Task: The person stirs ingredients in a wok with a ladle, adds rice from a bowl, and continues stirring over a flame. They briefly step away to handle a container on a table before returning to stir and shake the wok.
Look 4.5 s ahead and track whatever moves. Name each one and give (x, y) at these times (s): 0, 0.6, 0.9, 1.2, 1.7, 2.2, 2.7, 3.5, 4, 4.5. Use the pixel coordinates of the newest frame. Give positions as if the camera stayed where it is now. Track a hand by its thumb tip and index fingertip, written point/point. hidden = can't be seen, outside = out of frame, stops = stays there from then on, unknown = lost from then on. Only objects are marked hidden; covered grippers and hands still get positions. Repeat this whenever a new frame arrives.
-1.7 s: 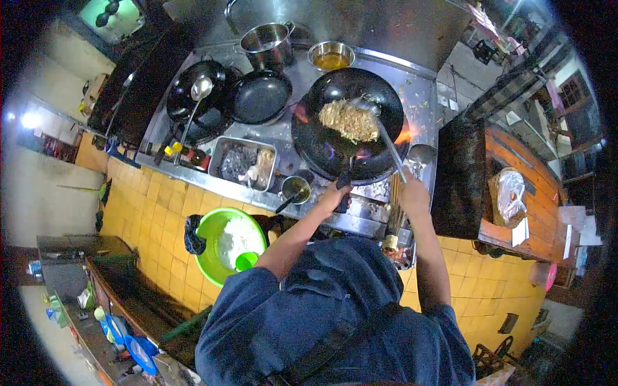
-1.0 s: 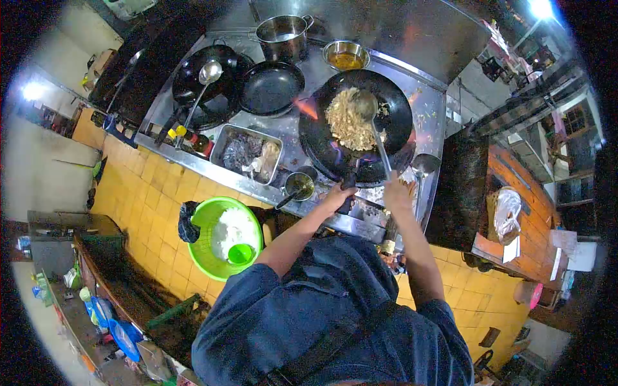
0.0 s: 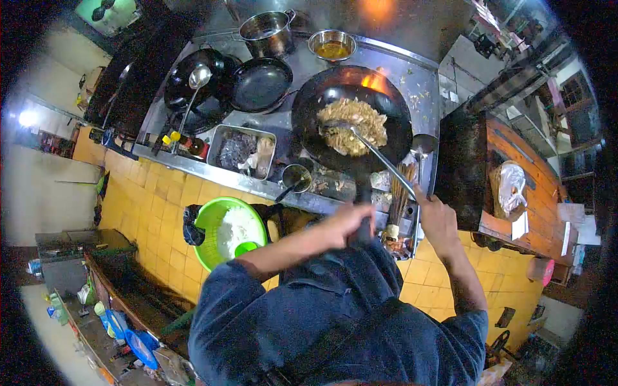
black wok with handle: (351, 120) (354, 120) (354, 121) (353, 115) (352, 101) (352, 103) (348, 114) (352, 124) (351, 103) (349, 117)
long steel ladle: (375, 152) (386, 145) (388, 145) (400, 124) (392, 131) (370, 119) (371, 136) (399, 137) (385, 120) (368, 137)
left hand: (375, 208)/(373, 218) (373, 212)/(371, 222) (357, 187)/(361, 198) (357, 182)/(354, 184) (355, 175)/(353, 174) (353, 176)/(351, 177) (371, 172)/(373, 180) (369, 222)/(366, 233) (355, 175)/(351, 175) (368, 171)/(370, 181)
right hand: (430, 209)/(420, 186) (427, 205)/(419, 179) (425, 201)/(420, 179) (428, 193)/(432, 168) (394, 177)/(404, 159) (380, 168)/(387, 159) (407, 178)/(407, 162) (438, 193)/(435, 180) (396, 161)/(403, 159) (399, 171)/(401, 162)

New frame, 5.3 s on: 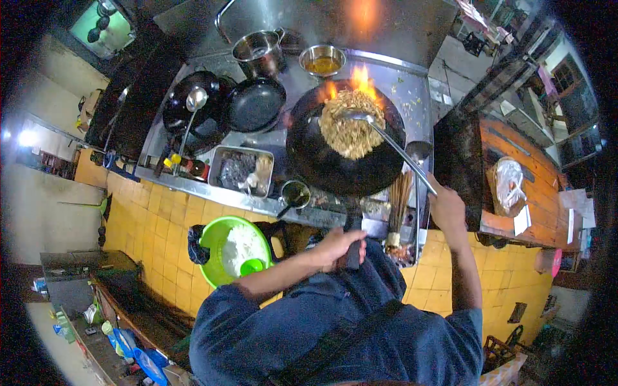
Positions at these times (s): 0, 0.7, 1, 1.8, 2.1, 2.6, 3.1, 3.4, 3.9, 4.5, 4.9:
black wok with handle: (346, 139) (346, 114) (346, 114) (339, 130) (343, 133) (350, 133) (348, 115) (348, 117) (355, 135) (355, 131) (348, 118)
long steel ladle: (391, 142) (382, 140) (371, 141) (371, 151) (371, 160) (394, 149) (369, 130) (376, 129) (374, 165) (398, 147) (386, 140)
left hand: (366, 232)/(363, 240) (351, 186)/(347, 187) (350, 187)/(347, 190) (372, 184)/(373, 196) (363, 211)/(364, 223) (359, 222)/(356, 230) (350, 187)/(348, 188) (354, 185)/(351, 189) (354, 204)/(354, 211) (352, 196)/(349, 199) (349, 186)/(346, 189)
right hand: (438, 200)/(432, 176) (391, 185)/(395, 170) (398, 192)/(400, 177) (422, 193)/(419, 173) (428, 209)/(417, 186) (427, 192)/(426, 184) (385, 169)/(391, 164) (393, 165)/(399, 163) (425, 214)/(417, 193) (426, 205)/(427, 182) (405, 193)/(408, 175)

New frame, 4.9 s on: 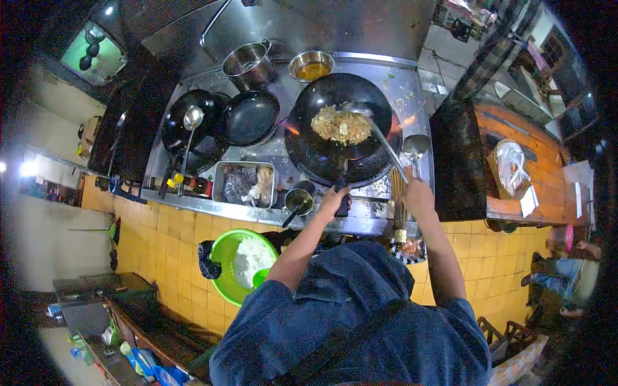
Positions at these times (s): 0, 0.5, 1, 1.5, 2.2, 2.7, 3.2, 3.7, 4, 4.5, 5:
black wok with handle: (342, 121) (340, 117) (334, 135) (334, 140) (337, 117) (333, 132) (339, 136) (340, 127) (341, 117) (337, 119) (332, 137)
long steel ladle: (380, 138) (363, 151) (358, 160) (380, 147) (357, 137) (365, 149) (369, 161) (378, 132) (384, 133) (363, 152) (357, 162)
left hand: (350, 188)/(347, 191) (347, 187)/(346, 188) (351, 185)/(351, 193) (361, 216)/(362, 223) (350, 190)/(348, 190) (371, 189)/(372, 199) (355, 191)/(356, 200) (349, 190)/(347, 194) (348, 188)/(347, 189) (348, 186)/(348, 188) (354, 186)/(356, 195)
right hand: (405, 188)/(407, 171) (402, 196)/(396, 177) (420, 203)/(410, 179) (430, 192)/(425, 175) (381, 169)/(387, 166) (420, 185)/(416, 164) (425, 207)/(412, 185) (412, 187)/(410, 165) (402, 191)/(407, 171) (393, 193)/(390, 176) (417, 203)/(411, 182)

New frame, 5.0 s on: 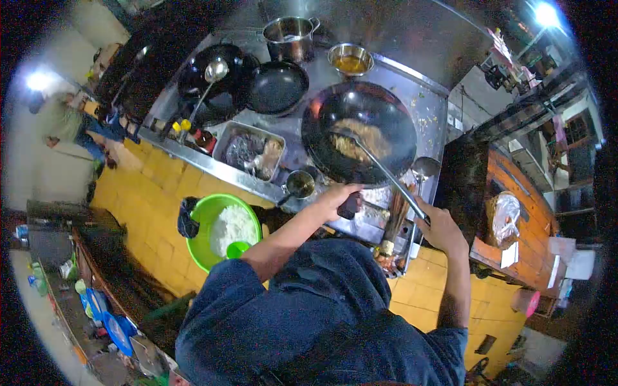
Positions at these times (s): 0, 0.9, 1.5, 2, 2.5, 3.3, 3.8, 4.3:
black wok with handle: (358, 133) (350, 119) (356, 110) (360, 122) (388, 139) (383, 141) (379, 138) (394, 139)
long steel ladle: (377, 165) (376, 145) (367, 130) (380, 162) (400, 173) (397, 177) (402, 170) (423, 166)
left hand: (364, 186)/(363, 195) (353, 187)/(349, 186) (360, 189)/(356, 191) (360, 210)/(359, 219) (367, 225)/(363, 235) (364, 202)/(359, 211) (355, 195)/(353, 205) (353, 187)/(351, 189)
right hand: (421, 222)/(421, 200) (411, 184)/(412, 187) (390, 183)/(398, 179) (422, 230)/(416, 207) (413, 229)/(410, 207) (409, 228)/(410, 207) (411, 225)/(411, 200) (391, 207)/(398, 189)

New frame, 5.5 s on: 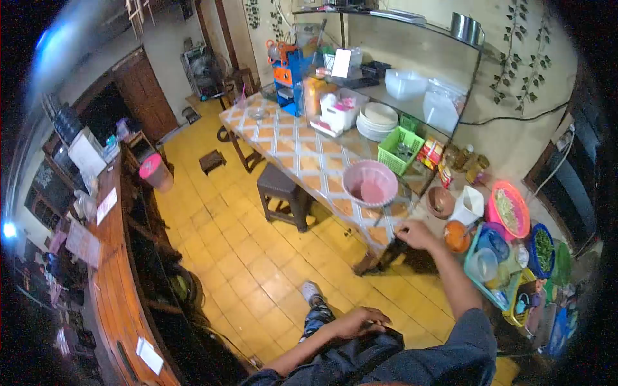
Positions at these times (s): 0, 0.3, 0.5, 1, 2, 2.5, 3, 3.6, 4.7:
clear plastic container: (405, 83) (405, 83) (400, 84) (403, 85) (320, 167) hidden hidden hidden hidden
left hand: (383, 329)/(388, 322) (278, 260)/(275, 255) (261, 230)/(257, 228) (300, 192)/(298, 193) (296, 247)/(286, 249) outside outside unknown
right hand: (400, 235)/(399, 223) (392, 101)/(394, 92) (395, 76)/(400, 76) (403, 82)/(404, 84) (305, 172)/(306, 170) (292, 353)/(280, 354) outside unknown

